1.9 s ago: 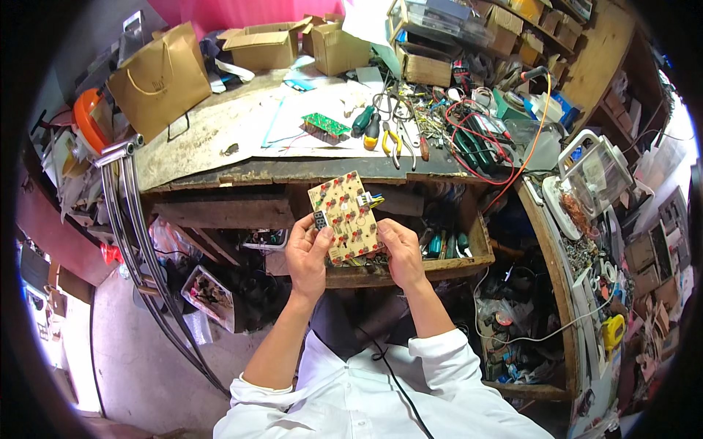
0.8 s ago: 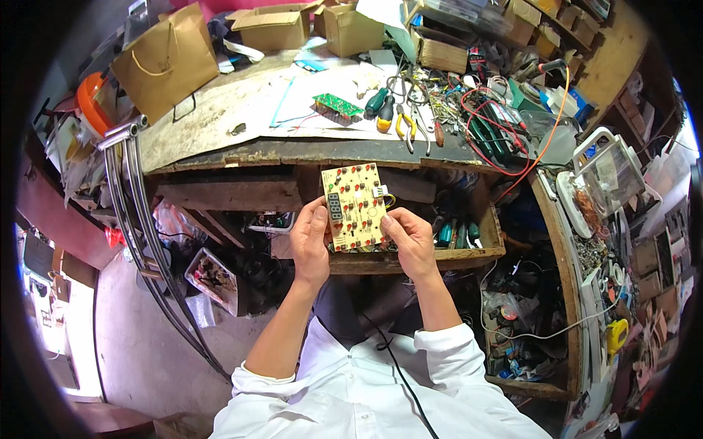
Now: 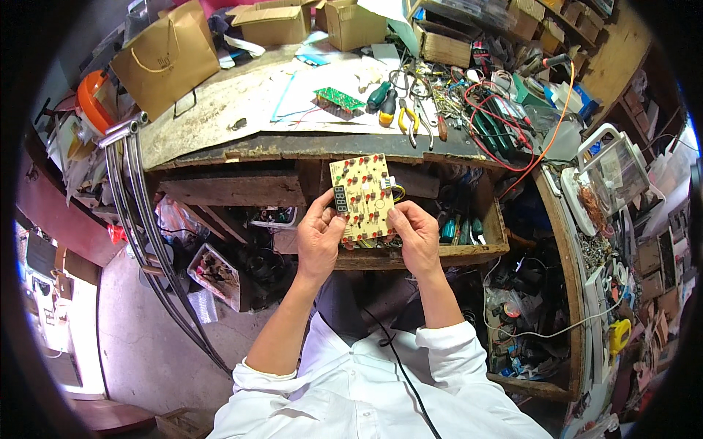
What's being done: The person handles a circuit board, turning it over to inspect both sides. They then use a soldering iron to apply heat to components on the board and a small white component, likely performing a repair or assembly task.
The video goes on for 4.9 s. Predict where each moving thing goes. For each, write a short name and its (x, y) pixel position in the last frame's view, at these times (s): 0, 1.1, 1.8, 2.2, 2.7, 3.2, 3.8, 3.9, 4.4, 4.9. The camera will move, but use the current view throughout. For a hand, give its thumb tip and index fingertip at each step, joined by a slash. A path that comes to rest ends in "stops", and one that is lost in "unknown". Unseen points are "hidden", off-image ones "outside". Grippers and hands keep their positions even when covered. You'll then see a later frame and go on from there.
right hand: (394, 211)/(388, 220) (393, 208)/(385, 220) (393, 208)/(384, 222) (395, 206)/(386, 220) (377, 228)/(379, 222) (376, 228)/(378, 223) (375, 228)/(378, 224) (373, 229)/(377, 225) (400, 211)/(395, 231) (396, 209)/(397, 195)

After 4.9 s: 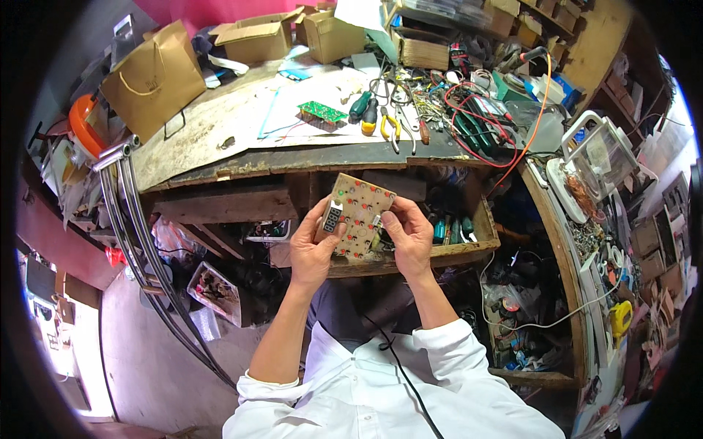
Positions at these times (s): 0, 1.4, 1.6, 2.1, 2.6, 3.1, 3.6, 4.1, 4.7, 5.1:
left hand: (344, 229)/(332, 197) (353, 241)/(359, 240) (355, 243)/(359, 240) (349, 234)/(359, 227) (345, 232)/(354, 222) (346, 231)/(350, 218) (349, 233)/(352, 218) (347, 227)/(350, 219) (335, 202)/(330, 193) (350, 215)/(346, 203)
right hand: (385, 214)/(385, 201) (374, 240)/(369, 228) (374, 240)/(369, 229) (376, 239)/(369, 225) (377, 238)/(370, 225) (374, 235)/(370, 222) (377, 231)/(375, 218) (374, 234)/(372, 223) (386, 216)/(387, 218) (389, 215)/(392, 198)

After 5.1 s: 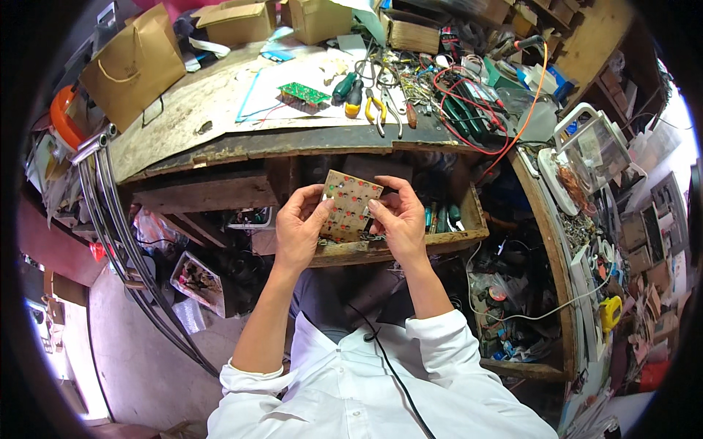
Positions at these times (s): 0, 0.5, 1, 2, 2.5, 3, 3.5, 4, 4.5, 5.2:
square circuit board with digit display: (349, 205) (347, 206) (356, 197) (257, 243) (261, 298) (265, 282) (242, 236) hidden hidden hidden
left hand: (330, 201)/(327, 189) (333, 204)/(329, 189) (335, 210)/(331, 191) (247, 268)/(248, 253) (259, 311)/(261, 308) (264, 294)/(265, 290) (243, 251)/(243, 248) (244, 218)/(242, 209) (245, 208)/(240, 202) (255, 239)/(254, 236)
right hand: (372, 201)/(375, 184) (378, 193)/(373, 191) (396, 187)/(390, 190) (371, 206)/(367, 202) (280, 228)/(277, 223) (273, 223)/(275, 218) (271, 222)/(271, 218) stops

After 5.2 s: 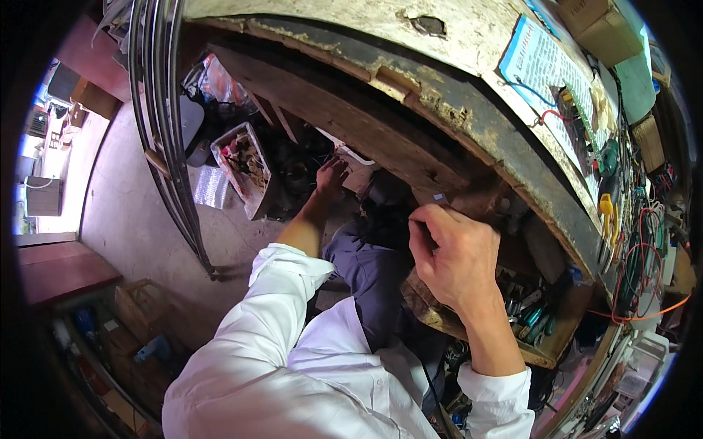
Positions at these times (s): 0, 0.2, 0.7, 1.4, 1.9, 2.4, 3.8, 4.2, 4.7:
narrow circuit board with red and blue wires: (578, 119) (578, 119) (578, 119) (578, 119) (578, 119) (578, 119) (578, 119) (562, 115) (625, 152)
left hand: (341, 160)/(340, 153) (341, 162)/(340, 156) (337, 174)/(338, 168) (332, 126)/(338, 122) (332, 112)/(340, 112) (309, 165)/(317, 168) (551, 165)/(567, 143) (537, 104)/(568, 101) (612, 175)/(613, 162)
right hand: (420, 229)/(424, 226) (423, 230)/(426, 226) (421, 226)/(426, 223) (424, 224)/(431, 223) (423, 228)/(430, 224) (423, 220)/(426, 216) (456, 285)/(463, 277) (472, 283)/(475, 273) (505, 277)/(498, 270)

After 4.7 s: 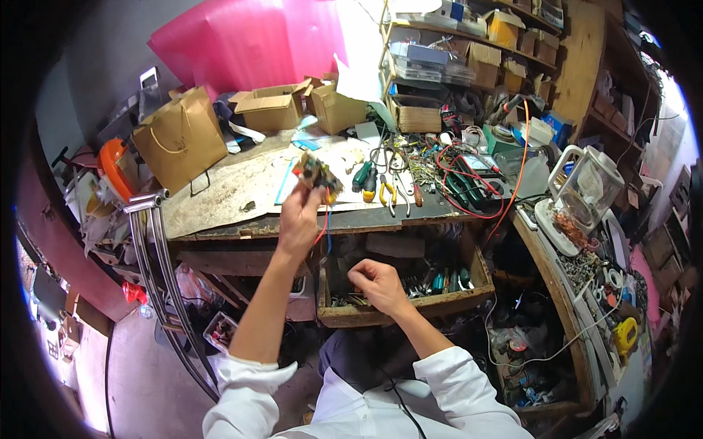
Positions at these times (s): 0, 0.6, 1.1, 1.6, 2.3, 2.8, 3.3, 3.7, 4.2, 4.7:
narrow circuit board with red and blue wires: (317, 177) (343, 246) stops
left hand: (321, 190)/(325, 184) (338, 253)/(344, 247) (337, 256)/(343, 251) (336, 258)/(341, 252) stops
right hand: (354, 274)/(352, 276) (370, 256)/(365, 268) stops

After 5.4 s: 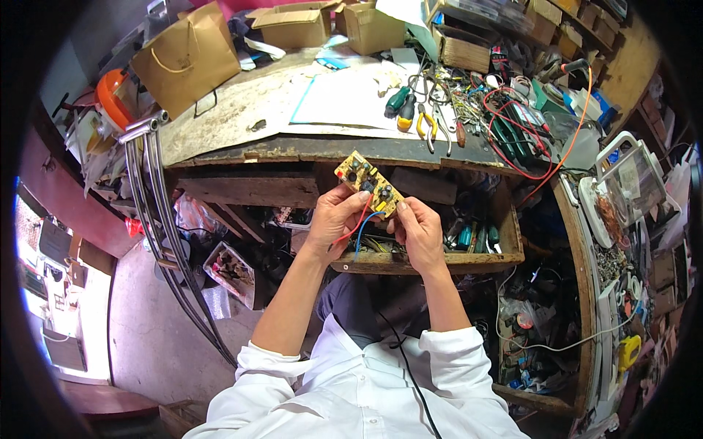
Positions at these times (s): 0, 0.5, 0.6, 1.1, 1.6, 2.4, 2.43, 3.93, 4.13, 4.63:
narrow circuit board with red and blue wires: (369, 184) (369, 185) (369, 183) (368, 185) (371, 188) (370, 190) (371, 190) (365, 187) (364, 187) (324, 188)
left hand: (365, 193)/(371, 185) (363, 194)/(369, 184) (363, 194)/(370, 185) (364, 193)/(372, 186) (363, 189)/(371, 185) (365, 189)/(374, 186) (365, 189)/(374, 186) (358, 189)/(365, 183) (356, 187)/(362, 181) (302, 189)/(318, 183)

